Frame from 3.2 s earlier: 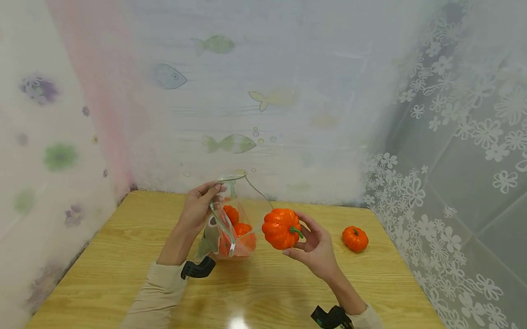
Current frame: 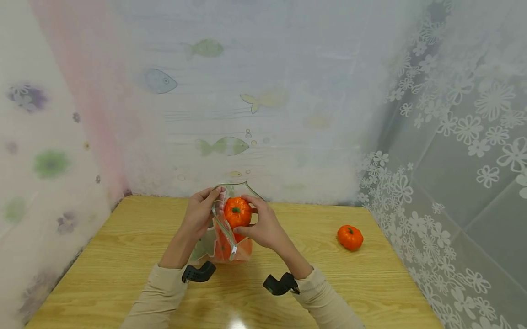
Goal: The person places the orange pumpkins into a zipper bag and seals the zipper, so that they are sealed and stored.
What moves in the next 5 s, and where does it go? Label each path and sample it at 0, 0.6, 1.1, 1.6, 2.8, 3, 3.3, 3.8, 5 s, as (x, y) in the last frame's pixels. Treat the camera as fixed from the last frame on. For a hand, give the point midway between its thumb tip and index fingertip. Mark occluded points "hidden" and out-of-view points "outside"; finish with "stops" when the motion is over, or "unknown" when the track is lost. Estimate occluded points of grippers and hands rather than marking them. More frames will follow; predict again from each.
small orange pumpkin: (237, 213) (236, 212) (234, 235) (236, 237) (236, 238) (236, 239) (236, 243) (234, 241) (230, 236)
small orange pumpkin: (349, 238) (349, 238) (349, 238) (349, 238) (349, 238) (349, 238) (346, 238) (343, 236) (335, 236)
left hand: (221, 190) (220, 190) (218, 185) (215, 184) (216, 186) (215, 187) (215, 190) (213, 190) (209, 187)
right hand: (234, 212) (232, 211) (230, 206) (250, 201) (330, 224) (342, 227) (351, 234) (345, 235) (341, 236)

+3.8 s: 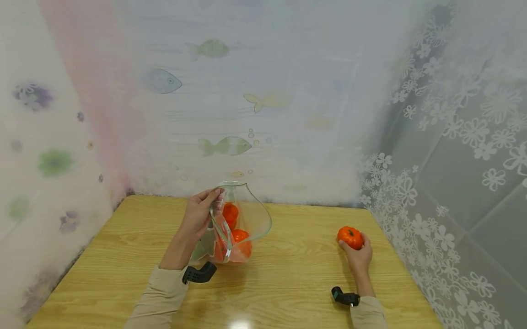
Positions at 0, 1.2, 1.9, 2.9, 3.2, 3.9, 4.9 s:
clear zipper bag with green seal: (235, 225) (231, 220) (230, 222) (224, 231) (224, 231) (221, 226) (217, 221)
small orange pumpkin: (240, 243) (236, 238) (236, 240) (230, 249) (230, 249) (225, 244) (221, 237)
small orange pumpkin: (350, 239) (341, 238) (331, 241) (298, 246) (289, 249) (269, 244) (251, 216)
left hand: (219, 191) (214, 188) (214, 190) (206, 197) (206, 198) (204, 194) (204, 188)
right hand: (350, 237) (345, 238) (334, 242) (301, 246) (292, 248) (276, 246) (265, 221)

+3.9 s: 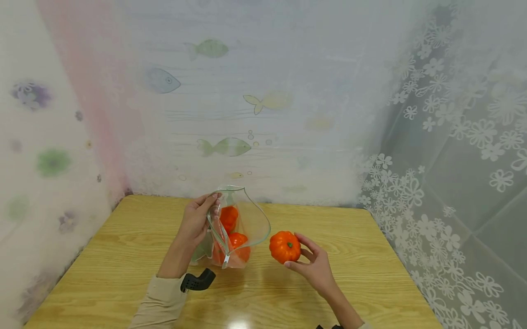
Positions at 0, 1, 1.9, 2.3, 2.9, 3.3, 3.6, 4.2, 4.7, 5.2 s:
clear zipper bag with green seal: (233, 228) (229, 223) (225, 224) (227, 226) (225, 225) (224, 223) (223, 219) (225, 219) (226, 225) (225, 225)
small orange pumpkin: (285, 247) (275, 221) (243, 221) (239, 219) (236, 221) (236, 217) (233, 213) (234, 210) (231, 218) (229, 220)
left hand: (216, 196) (216, 190) (218, 190) (220, 191) (222, 188) (222, 185) (221, 183) (222, 183) (220, 187) (217, 187)
right hand: (287, 247) (278, 223) (248, 220) (242, 217) (235, 218) (234, 214) (231, 210) (230, 209) (229, 215) (230, 214)

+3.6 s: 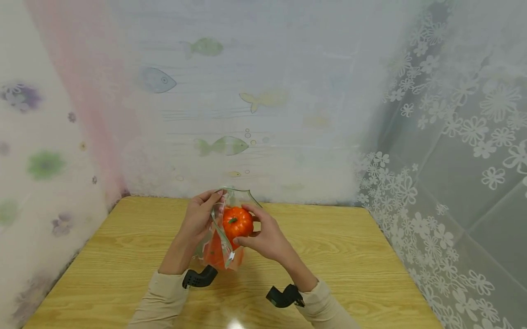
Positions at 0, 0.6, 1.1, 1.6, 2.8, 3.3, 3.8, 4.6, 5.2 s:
clear zipper bag with green seal: (226, 231) (229, 231) (231, 238) (229, 239) (237, 241) (238, 245) (241, 256) (247, 252) (242, 236)
small orange pumpkin: (237, 224) (237, 221) (235, 230) (234, 233) (240, 238) (242, 243) (252, 259) (254, 253) (249, 238)
left hand: (222, 193) (223, 193) (221, 198) (218, 198) (231, 204) (231, 206) (236, 211) (218, 255) (199, 226)
right hand: (235, 221) (233, 220) (233, 227) (235, 227) (255, 203) (263, 214) (266, 233) (281, 213) (290, 200)

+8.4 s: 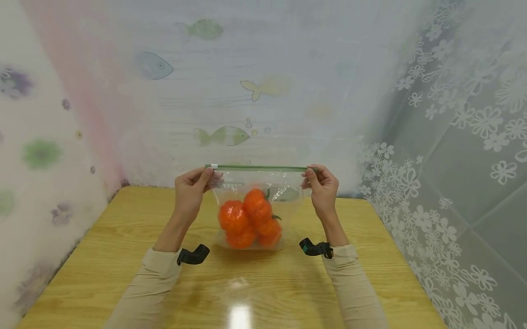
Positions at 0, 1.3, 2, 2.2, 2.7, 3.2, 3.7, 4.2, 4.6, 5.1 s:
right hand: (304, 169) (234, 169) (219, 171) (219, 170) (217, 173) (216, 173) (219, 172) (222, 169) stops

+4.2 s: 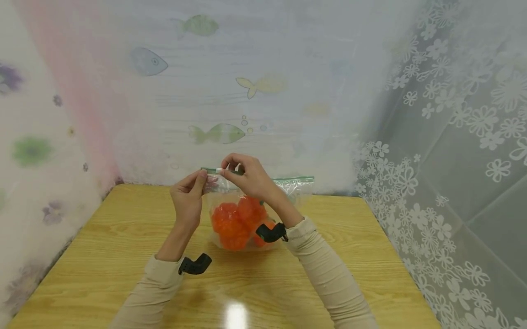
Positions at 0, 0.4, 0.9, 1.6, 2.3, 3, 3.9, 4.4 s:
clear zipper bag with green seal: (249, 210) (248, 207) (248, 208) (252, 220) (251, 219) (248, 215) (255, 225) (255, 224)
small orange pumpkin: (226, 218) (224, 215) (223, 216) (227, 229) (225, 228) (223, 222) (230, 235) (230, 235)
small orange pumpkin: (251, 210) (249, 206) (248, 207) (253, 220) (251, 217) (249, 213) (256, 222) (255, 221)
left hand: (206, 171) (208, 168) (206, 169) (208, 183) (205, 182) (203, 178) (204, 187) (203, 188)
right hand: (219, 171) (219, 168) (221, 170) (224, 182) (232, 183) (249, 180) (278, 187) (288, 186)

